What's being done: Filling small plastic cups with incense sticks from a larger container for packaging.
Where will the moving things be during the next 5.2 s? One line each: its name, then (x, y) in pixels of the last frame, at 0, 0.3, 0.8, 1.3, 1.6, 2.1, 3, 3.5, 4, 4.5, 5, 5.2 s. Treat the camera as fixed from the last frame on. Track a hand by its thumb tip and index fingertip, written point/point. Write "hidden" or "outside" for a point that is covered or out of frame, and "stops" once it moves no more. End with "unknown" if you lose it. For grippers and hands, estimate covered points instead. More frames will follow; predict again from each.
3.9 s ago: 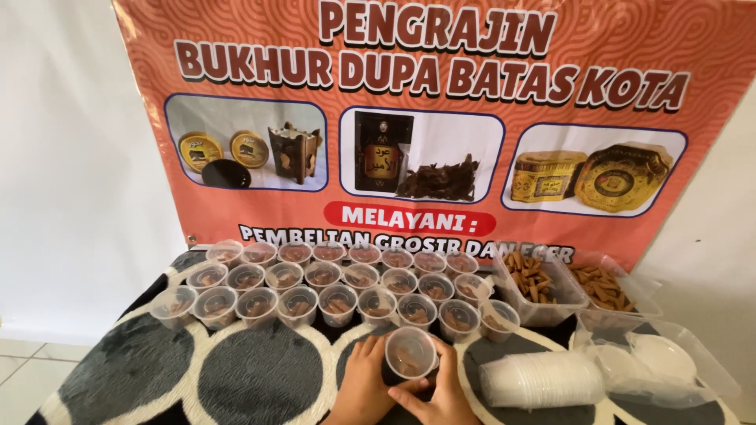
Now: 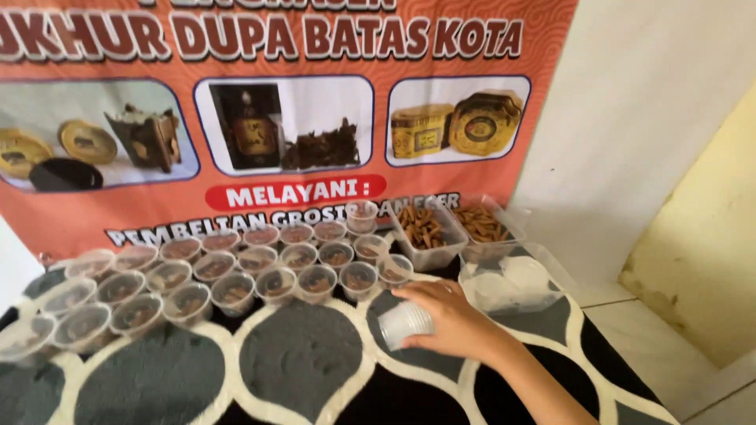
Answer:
small clear plastic cup: hidden hidden (371, 337) (326, 353) (328, 346) (318, 343) (318, 344) (326, 343) (332, 341) (328, 344) stops
small bunch of brown incense sticks: hidden hidden hidden hidden hidden hidden hidden (418, 222) (361, 329) (329, 345) stops
right hand: (403, 347)/(392, 294) (421, 358)/(391, 304) (419, 352)/(393, 309) (398, 348)/(390, 308) (391, 321)/(389, 276) (418, 231)/(419, 238) (426, 244)/(426, 246) (424, 222)/(415, 218) (377, 332)/(368, 328) (346, 362)/(330, 357) (349, 367)/(329, 368) (349, 362)/(333, 363)

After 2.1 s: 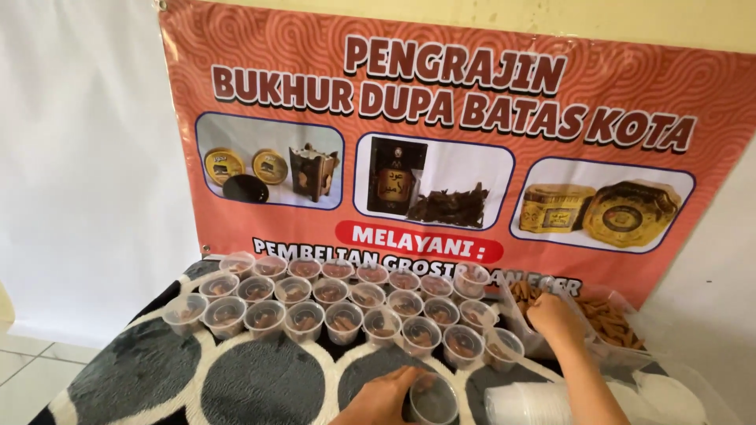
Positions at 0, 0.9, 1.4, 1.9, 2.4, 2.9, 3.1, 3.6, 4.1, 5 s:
small bunch of brown incense sticks: hidden hidden (547, 304) (481, 400) (445, 406) (436, 409) (441, 406) (447, 402) (438, 413) (438, 402)
right hand: (540, 313)/(539, 321) (543, 329)/(545, 332) (555, 305)/(544, 299) (498, 409)/(488, 402) outside/(444, 420) outside outside outside/(443, 424) outside outside

